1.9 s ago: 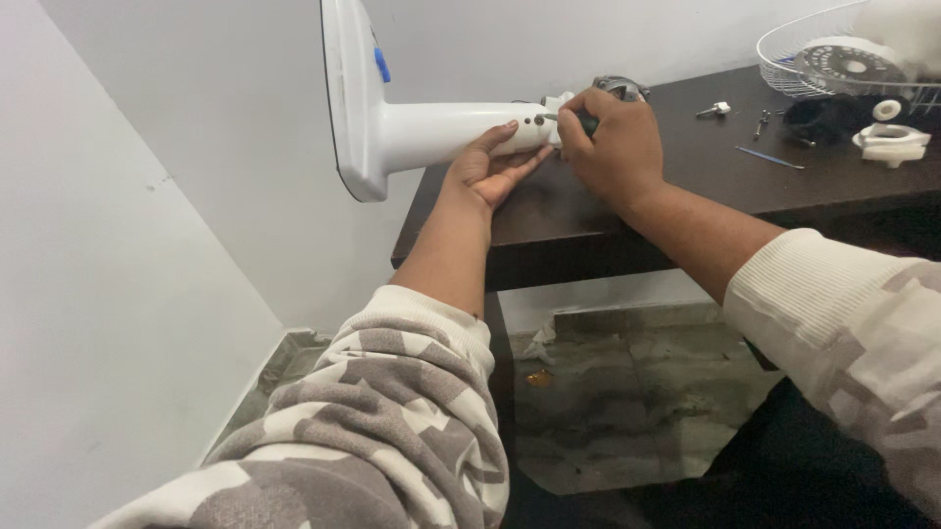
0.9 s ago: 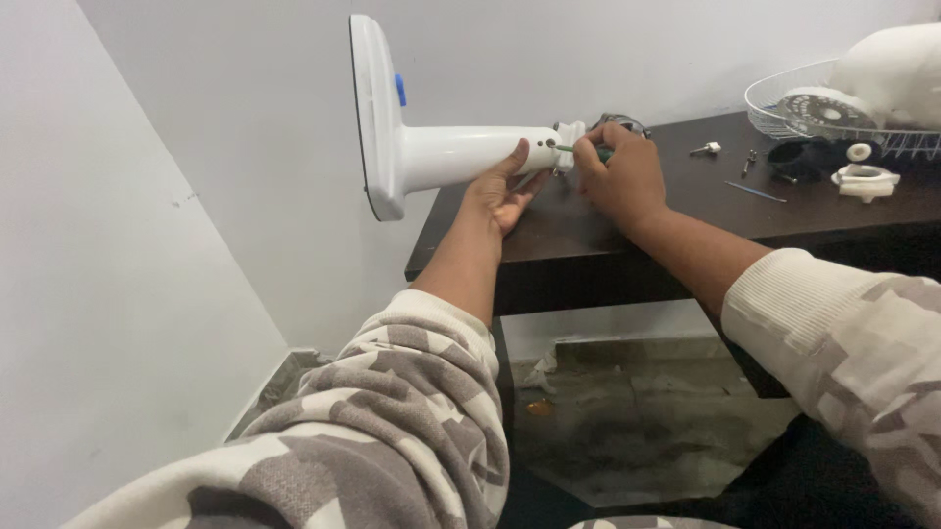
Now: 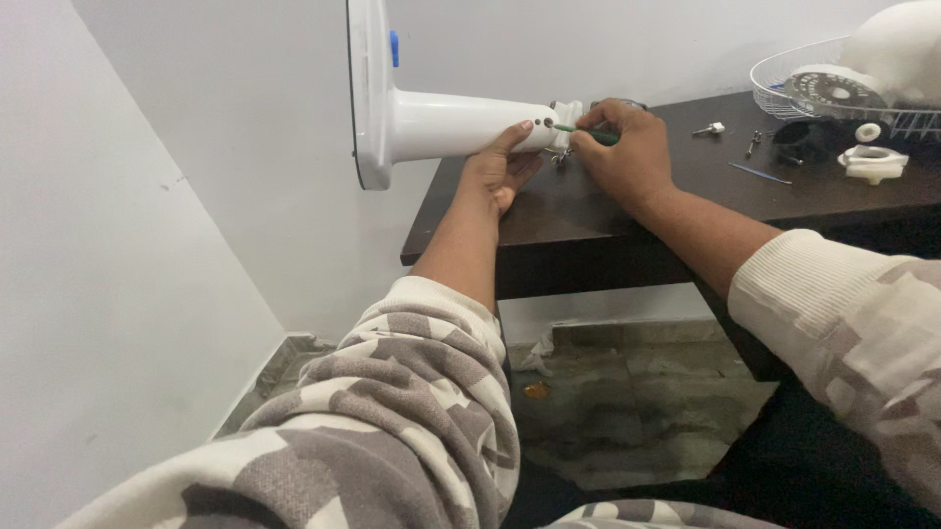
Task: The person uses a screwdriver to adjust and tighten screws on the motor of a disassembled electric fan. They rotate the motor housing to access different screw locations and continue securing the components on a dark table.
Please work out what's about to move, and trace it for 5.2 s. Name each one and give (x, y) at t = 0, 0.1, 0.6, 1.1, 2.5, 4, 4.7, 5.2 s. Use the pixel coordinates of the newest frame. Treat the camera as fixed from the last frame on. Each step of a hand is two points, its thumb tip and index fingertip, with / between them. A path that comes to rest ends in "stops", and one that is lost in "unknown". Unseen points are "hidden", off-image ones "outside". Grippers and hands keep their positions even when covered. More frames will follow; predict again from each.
white fan stand with motor: (453, 123) (453, 121) (453, 119) (455, 120) (474, 107) (459, 115) stops
right hand: (577, 138)/(586, 128) (577, 137)/(587, 131) (569, 127)/(584, 133) (569, 133)/(578, 127) (573, 130)/(590, 130) (582, 119)/(587, 140) stops

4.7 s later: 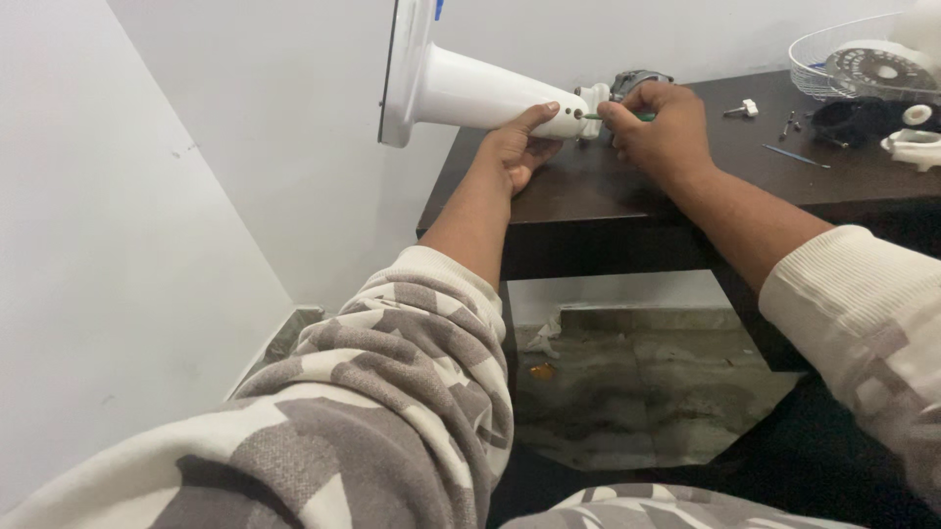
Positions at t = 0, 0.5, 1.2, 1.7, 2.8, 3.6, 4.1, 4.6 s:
right hand: (605, 107)/(614, 120) (610, 104)/(617, 120) (603, 113)/(614, 125) (616, 96)/(616, 118) (608, 110)/(614, 120) (601, 125)/(601, 119) (605, 119)/(607, 116) (603, 126)/(604, 121)

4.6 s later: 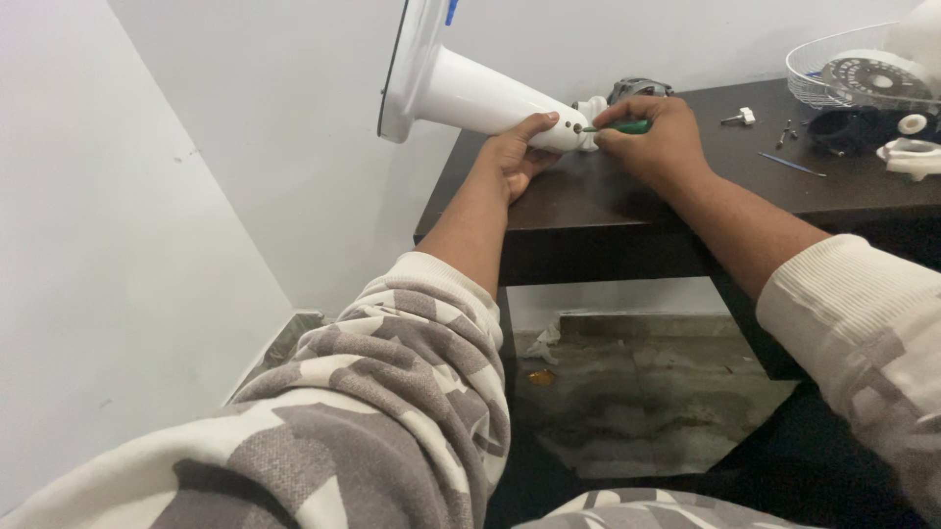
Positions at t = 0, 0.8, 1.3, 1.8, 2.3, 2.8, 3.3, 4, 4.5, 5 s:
green screwdriver: (619, 128) (613, 125) (617, 123) (617, 121) (658, 112) (578, 164) stops
left hand: (554, 116)/(543, 119) (554, 114)/(542, 119) (553, 115)/(543, 119) (551, 113)/(540, 118) (546, 108)/(536, 111) (541, 102)/(531, 110) (544, 103)/(536, 110) (550, 101)/(535, 98) (559, 110)/(543, 111) (564, 109)/(543, 112)
right hand: (599, 134)/(601, 129) (607, 119)/(610, 125) (605, 111)/(604, 122) (608, 111)/(611, 119) (633, 106)/(632, 121) (626, 118)/(634, 128) (658, 117)/(657, 145) (663, 111)/(644, 115) (667, 91)/(647, 100) (677, 69)/(653, 110)

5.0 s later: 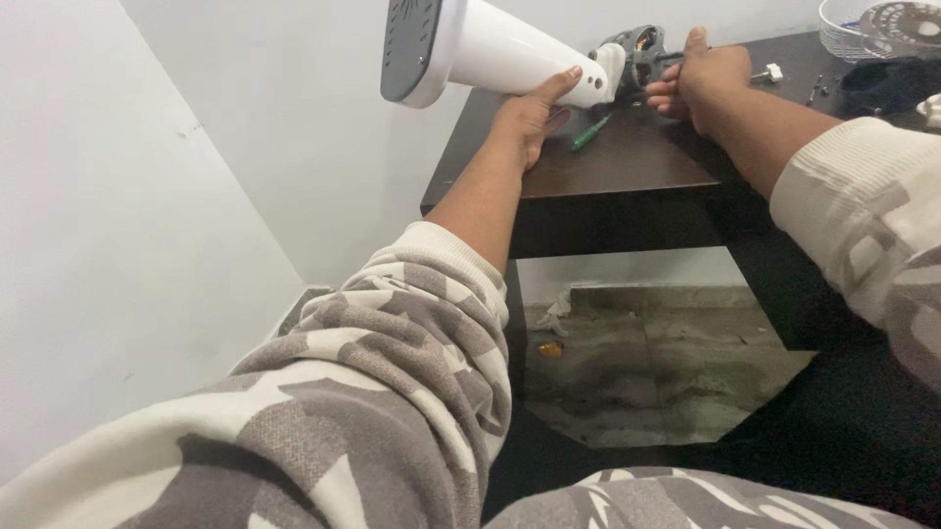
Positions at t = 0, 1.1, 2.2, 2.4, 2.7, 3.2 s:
white fan stand with motor: (503, 51) (474, 64) stops
left hand: (577, 77)/(554, 81) (551, 64)/(541, 72) (551, 68)/(544, 73) stops
right hand: (699, 31)/(671, 76) (644, 114)/(685, 105) (695, 107)/(718, 97) (707, 100)/(746, 103) (716, 95)/(772, 86) (677, 60)/(669, 57)

